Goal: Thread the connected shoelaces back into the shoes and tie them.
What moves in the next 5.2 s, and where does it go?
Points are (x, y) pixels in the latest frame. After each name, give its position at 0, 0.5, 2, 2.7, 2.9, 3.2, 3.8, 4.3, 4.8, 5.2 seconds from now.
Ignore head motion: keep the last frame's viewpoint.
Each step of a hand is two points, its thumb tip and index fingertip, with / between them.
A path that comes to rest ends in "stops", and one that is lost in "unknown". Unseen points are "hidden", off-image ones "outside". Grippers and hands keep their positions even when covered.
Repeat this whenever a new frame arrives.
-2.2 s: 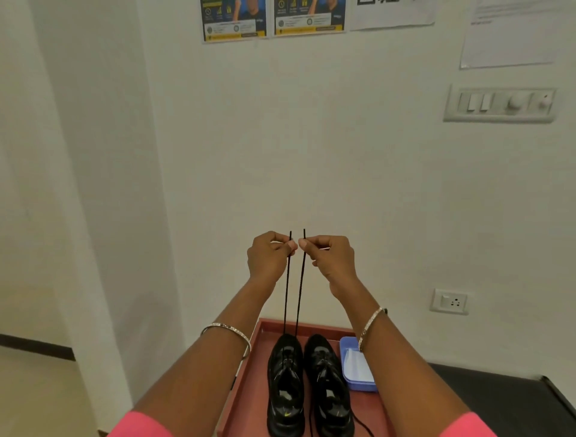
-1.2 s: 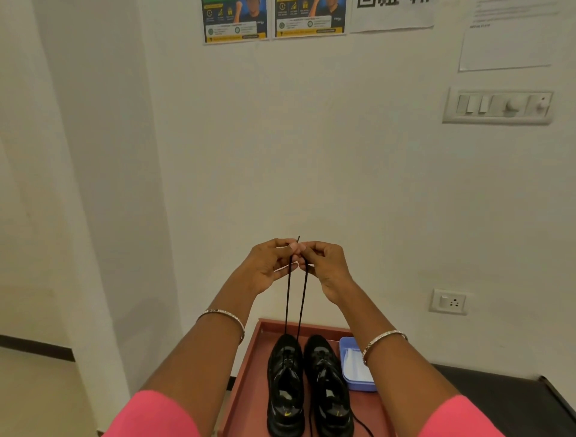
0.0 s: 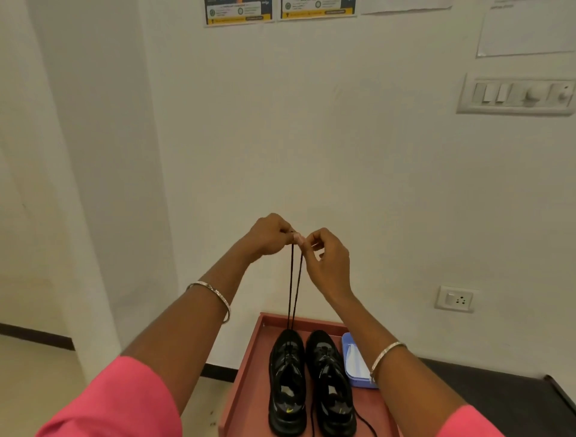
black shoelace: (295, 279) (295, 264) (292, 331) (296, 365) (294, 366) (294, 367) (294, 368) (294, 368) (295, 359) (296, 353)
left hand: (299, 235)/(296, 242) (261, 243)/(262, 248) (244, 295)/(244, 302) (278, 366)/(282, 362) (287, 365)/(287, 365) (284, 366)/(285, 368) (281, 365)/(282, 366) (287, 365)/(285, 374) (275, 346)/(281, 349) (284, 349)/(294, 346)
right hand: (300, 236)/(307, 246) (329, 250)/(329, 256) (353, 313)/(358, 316) (312, 372)/(316, 383) (303, 370)/(302, 363) (304, 368)/(306, 368) (305, 366)/(307, 368) (305, 367)/(309, 376) (313, 349)/(307, 351) (306, 346)/(300, 346)

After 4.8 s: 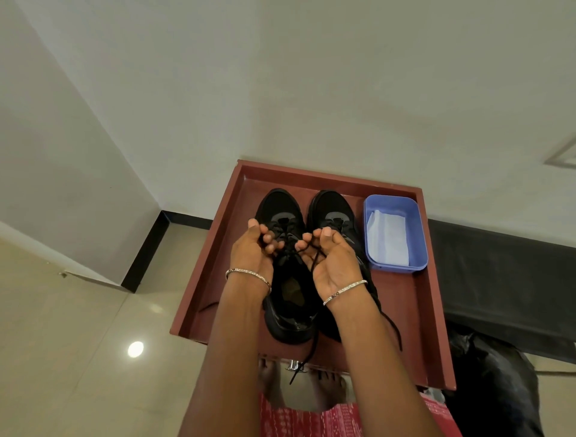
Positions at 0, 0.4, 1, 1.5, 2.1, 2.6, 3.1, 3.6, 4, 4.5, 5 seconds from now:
black shoelace: (290, 243) (293, 235) (290, 231) (294, 231) (288, 227) (292, 230) (290, 233) (288, 240) (286, 244) stops
left hand: (257, 222)/(266, 230) (273, 227)/(289, 223) (283, 231)/(281, 232) (288, 233)/(292, 232) (286, 232)/(285, 227) (286, 238)/(292, 239) (285, 233)/(284, 233) (284, 233)/(286, 236) (271, 233)/(271, 236) (265, 228)/(265, 233) (263, 223)/(264, 233)
right hand: (322, 228)/(313, 233) (311, 224)/(300, 225) (303, 230)/(298, 218) (297, 234)/(302, 228) (289, 230)/(283, 228) (297, 227)/(293, 229) (295, 220)/(295, 223) (282, 249)/(298, 249) (304, 236)/(298, 241) (312, 251)/(315, 256) (294, 256)/(312, 254)

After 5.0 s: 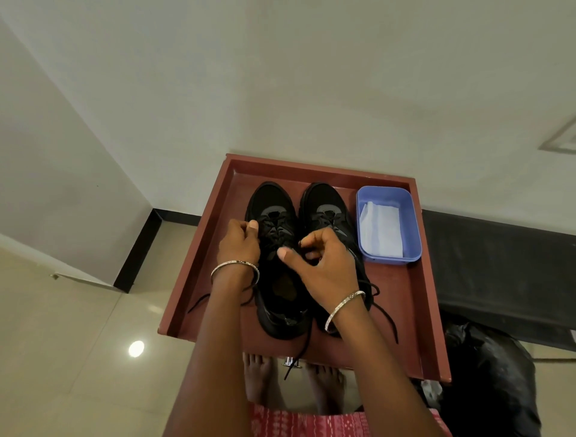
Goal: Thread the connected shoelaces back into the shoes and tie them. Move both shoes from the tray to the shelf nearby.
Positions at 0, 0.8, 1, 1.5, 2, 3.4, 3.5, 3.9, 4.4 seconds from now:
black sneaker: (277, 259) (277, 259) (277, 259) (277, 259) (277, 259) (273, 268) (274, 265) (277, 249) (274, 239)
black sneaker: (338, 236) (338, 236) (338, 236) (338, 236) (338, 236) (358, 327) (357, 318) (339, 253) (334, 228)
black shoelace: (277, 241) (287, 244) (285, 244) (270, 244) (267, 236) (274, 254) (276, 251) (278, 241) (276, 236)
left hand: (252, 217)/(253, 228) (267, 239)/(271, 234) (268, 235)/(264, 239) (251, 247)/(263, 244) (248, 244)/(251, 247) (297, 333)/(286, 298) (299, 330)/(286, 295) (312, 311)/(281, 299) (306, 309)/(286, 301)
right hand: (283, 250)/(301, 247) (313, 237)/(306, 234) (318, 239)/(308, 233) (285, 247)/(277, 235) (270, 233)/(273, 228) (336, 357)/(337, 342) (345, 356)/(352, 336) (334, 306)/(340, 292) (322, 320)/(336, 308)

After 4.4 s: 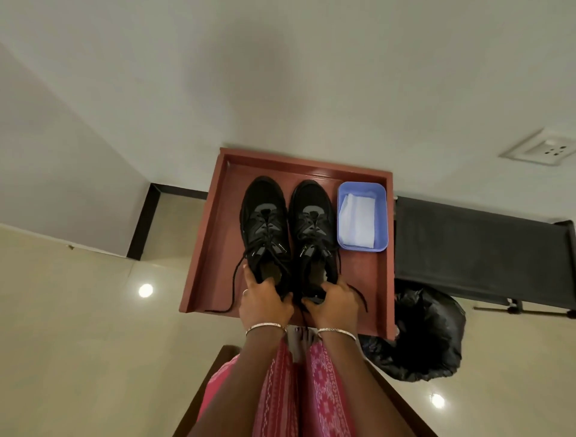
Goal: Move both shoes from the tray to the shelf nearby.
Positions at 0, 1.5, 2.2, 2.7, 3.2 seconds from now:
black sneaker: (266, 238) (497, 224) (454, 233) (426, 241) (435, 238)
black sneaker: (313, 241) outside (525, 237) (490, 243) (496, 243)
black shoelace: (267, 235) (515, 212) (460, 229) (429, 243) (439, 241)
left hand: (292, 295)/(277, 287) (552, 315)/(500, 295) (482, 283)/(458, 279) (440, 295)/(432, 286) (459, 298)/(447, 284)
right hand: (304, 301)/(315, 290) (552, 339)/(568, 329) (494, 300)/(504, 295) (471, 304)/(479, 297) (486, 305)/(483, 298)

